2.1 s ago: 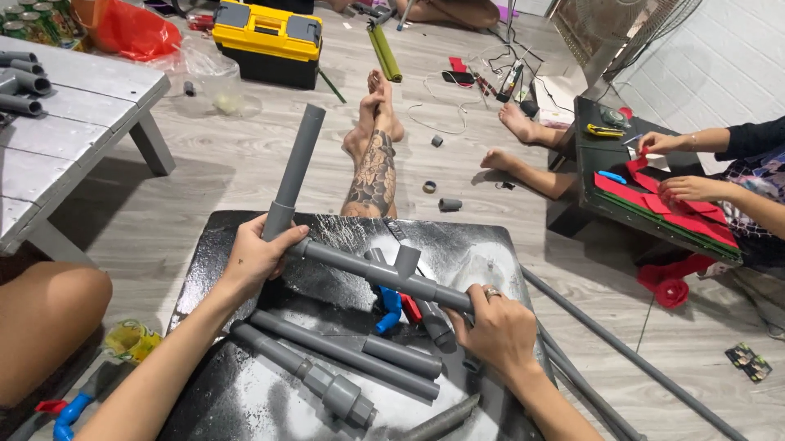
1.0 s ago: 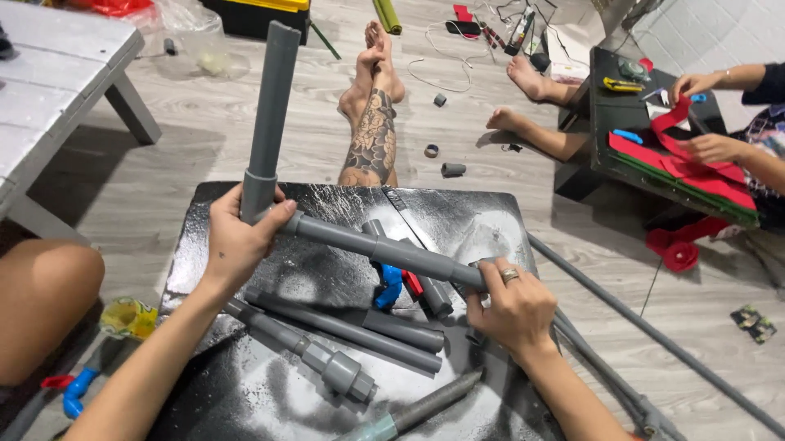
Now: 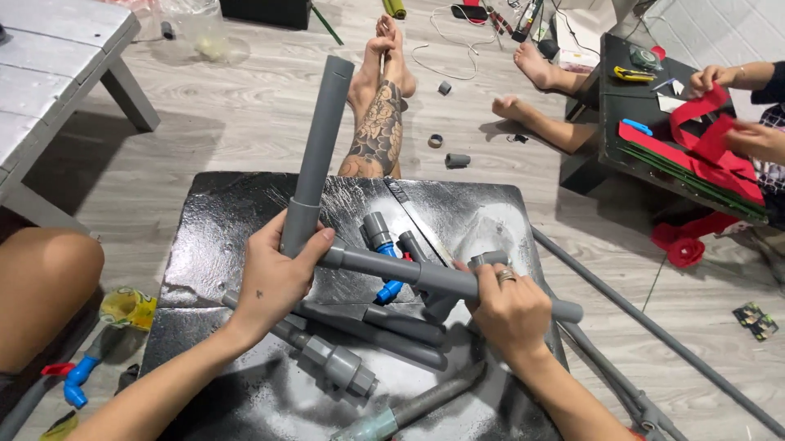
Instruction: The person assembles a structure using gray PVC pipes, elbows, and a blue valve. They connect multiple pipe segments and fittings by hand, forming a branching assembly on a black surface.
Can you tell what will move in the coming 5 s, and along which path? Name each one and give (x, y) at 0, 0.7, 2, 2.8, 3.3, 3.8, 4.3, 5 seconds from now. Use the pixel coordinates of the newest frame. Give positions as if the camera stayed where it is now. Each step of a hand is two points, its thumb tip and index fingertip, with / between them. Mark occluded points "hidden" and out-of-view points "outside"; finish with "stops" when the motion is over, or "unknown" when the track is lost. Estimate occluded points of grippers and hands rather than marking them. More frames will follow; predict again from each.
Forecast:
gray PVC pipe assembly with tee fittings: (362, 262) (375, 277) (375, 276) (381, 274) (297, 175) (328, 191) (320, 173) (279, 159)
left hand: (329, 235)/(324, 238) (362, 271)/(352, 245) (375, 282)/(354, 252) (387, 281)/(360, 255) (250, 183)/(252, 179) (319, 232)/(309, 235) (311, 228)/(318, 230) (304, 210)/(311, 209)
right hand: (466, 260)/(484, 273) (478, 287)/(477, 270) (487, 282)/(500, 294) (481, 270)/(501, 276) (441, 326)/(437, 320) (430, 308)/(438, 306) (421, 308)/(438, 305) (413, 293)/(399, 293)

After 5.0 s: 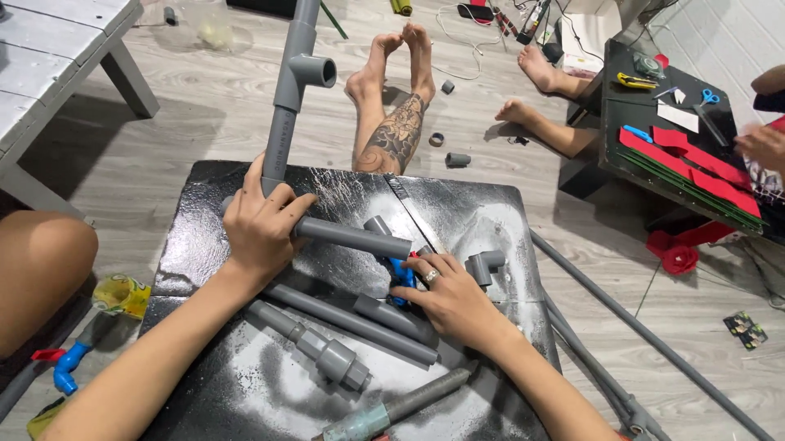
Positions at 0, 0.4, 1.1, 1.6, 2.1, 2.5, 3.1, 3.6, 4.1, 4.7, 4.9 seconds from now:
gray PVC pipe assembly with tee fittings: (278, 147) (271, 144) (281, 152) (283, 149) (282, 151) (280, 147) (294, 156) (288, 152) (292, 152) stops
blue tap valve with red handle and gray adapter: (399, 269) (404, 289) (455, 278) (453, 284) (450, 284) (455, 287) (452, 295) (458, 291) (456, 291) stops
right hand: (412, 289)/(397, 288) (406, 308)/(427, 306) (463, 299)/(463, 290) (460, 299)/(455, 297) (459, 301)/(451, 298) (465, 312)/(458, 304) (457, 312)/(453, 306) (459, 301)/(455, 300) stops

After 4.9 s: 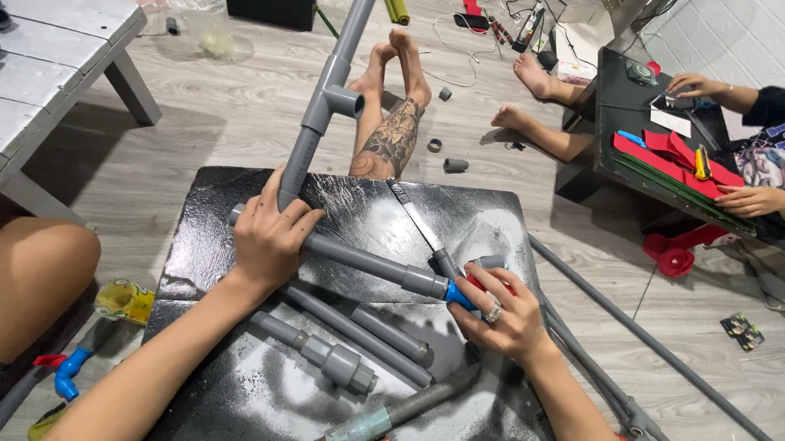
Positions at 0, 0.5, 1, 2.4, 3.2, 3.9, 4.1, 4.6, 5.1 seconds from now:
gray PVC pipe assembly with tee fittings: (300, 159) (278, 146) (302, 154) (339, 163) (313, 54) (302, 86) (301, 82) (413, 101) (393, 108)
blue tap valve with red handle and gray adapter: (453, 292) (465, 294) (463, 314) (532, 314) (638, 131) (641, 142) (675, 59) hidden hidden
left hand: (309, 205)/(318, 212) (303, 200)/(311, 191) (311, 206)/(309, 222) (332, 187)/(323, 96) (341, 83)/(339, 100) (329, 144)/(327, 138) (332, 126)/(334, 111) (436, 134)/(438, 113) (441, 102)/(418, 125)
right hand: (459, 307)/(453, 305) (482, 316)/(519, 319) (455, 340)/(445, 292) (517, 330)/(544, 313) (626, 159)/(661, 124) (642, 162)/(617, 133) (482, 185)/(482, 151) (389, 210)/(373, 199) (351, 232)/(369, 238)

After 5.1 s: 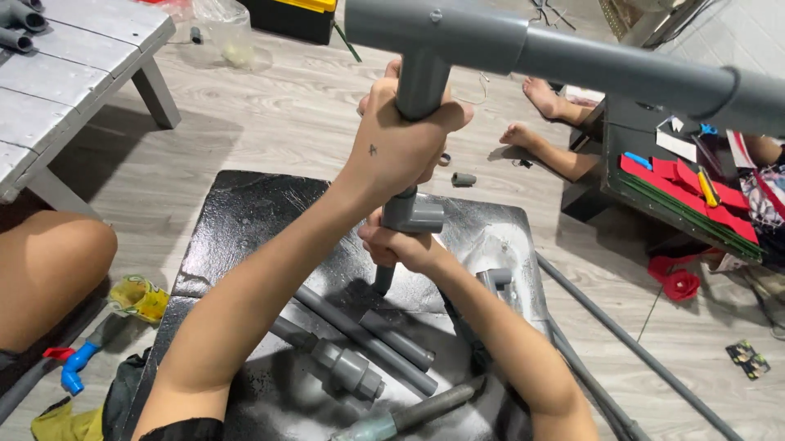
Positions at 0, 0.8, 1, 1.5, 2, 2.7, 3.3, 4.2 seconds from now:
gray PVC pipe assembly with tee fittings: (415, 116) (423, 126) (402, 126) (423, 114) (444, 120) (430, 116) (437, 116) (414, 124)
left hand: (463, 111)/(441, 132) (473, 144)/(455, 70) (457, 138)/(444, 128) (455, 122)/(446, 146) (477, 130)/(450, 163) (464, 123)/(445, 152) (471, 123)/(454, 163) (449, 108)/(424, 159)
right hand: (367, 234)/(384, 240) (364, 238)/(385, 240) (350, 226)/(367, 238) (365, 225)/(364, 232) (372, 226)/(361, 222) (400, 233)/(394, 224) (364, 248)/(361, 227) (436, 289)/(435, 265)

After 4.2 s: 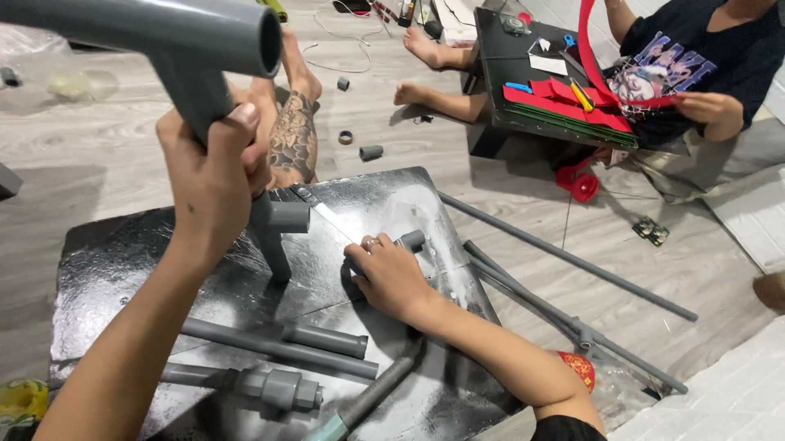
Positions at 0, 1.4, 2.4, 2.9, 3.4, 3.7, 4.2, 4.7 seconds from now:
gray PVC pipe assembly with tee fittings: (215, 129) (165, 136) (183, 144) (204, 143) (193, 159) (205, 161) (203, 146) (198, 147)
short gray PVC pipe with coupling: (358, 269) (369, 265) (411, 253) (393, 249) (337, 276) stops
gray PVC pipe with bulky check valve: (249, 383) (249, 383) (249, 383) (249, 383) (249, 383) (251, 390) (341, 307) (398, 277)
left hand: (251, 98)/(246, 163) (211, 140)/(204, 171) (229, 156)/(222, 171) (247, 156)/(234, 156) (227, 142)/(217, 134) (245, 158)/(232, 173) (247, 146)/(231, 167) (250, 134)/(236, 162)
right hand: (359, 277)/(350, 254) (364, 273)/(352, 253) (396, 224)/(381, 218) (381, 268)/(378, 217) (327, 339)/(320, 322) (292, 419)/(282, 412) (370, 302)/(379, 267) (368, 241)/(370, 220)

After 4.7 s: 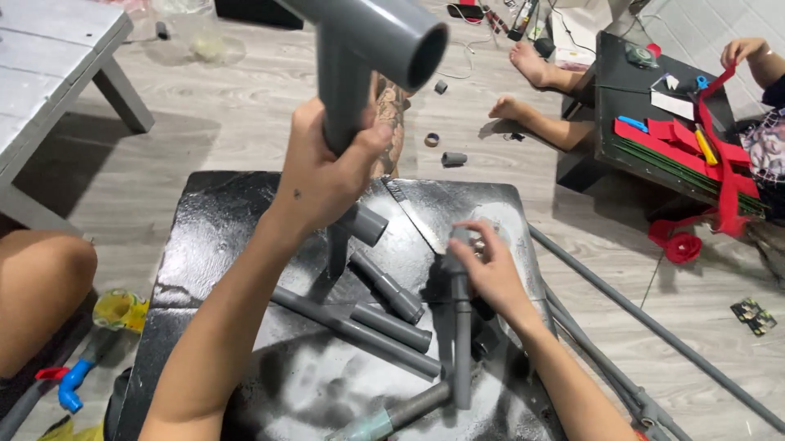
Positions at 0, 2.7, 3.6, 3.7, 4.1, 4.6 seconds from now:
gray PVC pipe assembly with tee fittings: (346, 123) (447, 132) (350, 88) (342, 86) (339, 115) (344, 176)
gray PVC pipe with bulky check valve: (460, 288) (448, 271) stops
worn pipe with teal valve and red handle: (391, 419) (391, 419) (362, 399) (389, 374) (547, 183) (571, 193)
left hand: (393, 120)/(373, 143) (443, 80)/(435, 101) (342, 62)/(379, 12) (339, 52)/(370, 41) (303, 53)/(357, 33) (429, 183)/(441, 125)
right hand: (443, 245)/(448, 226) (615, 293)/(653, 284) (397, 397)/(365, 371) (431, 389)/(390, 339) (546, 220)/(553, 171) (542, 212)/(602, 184)

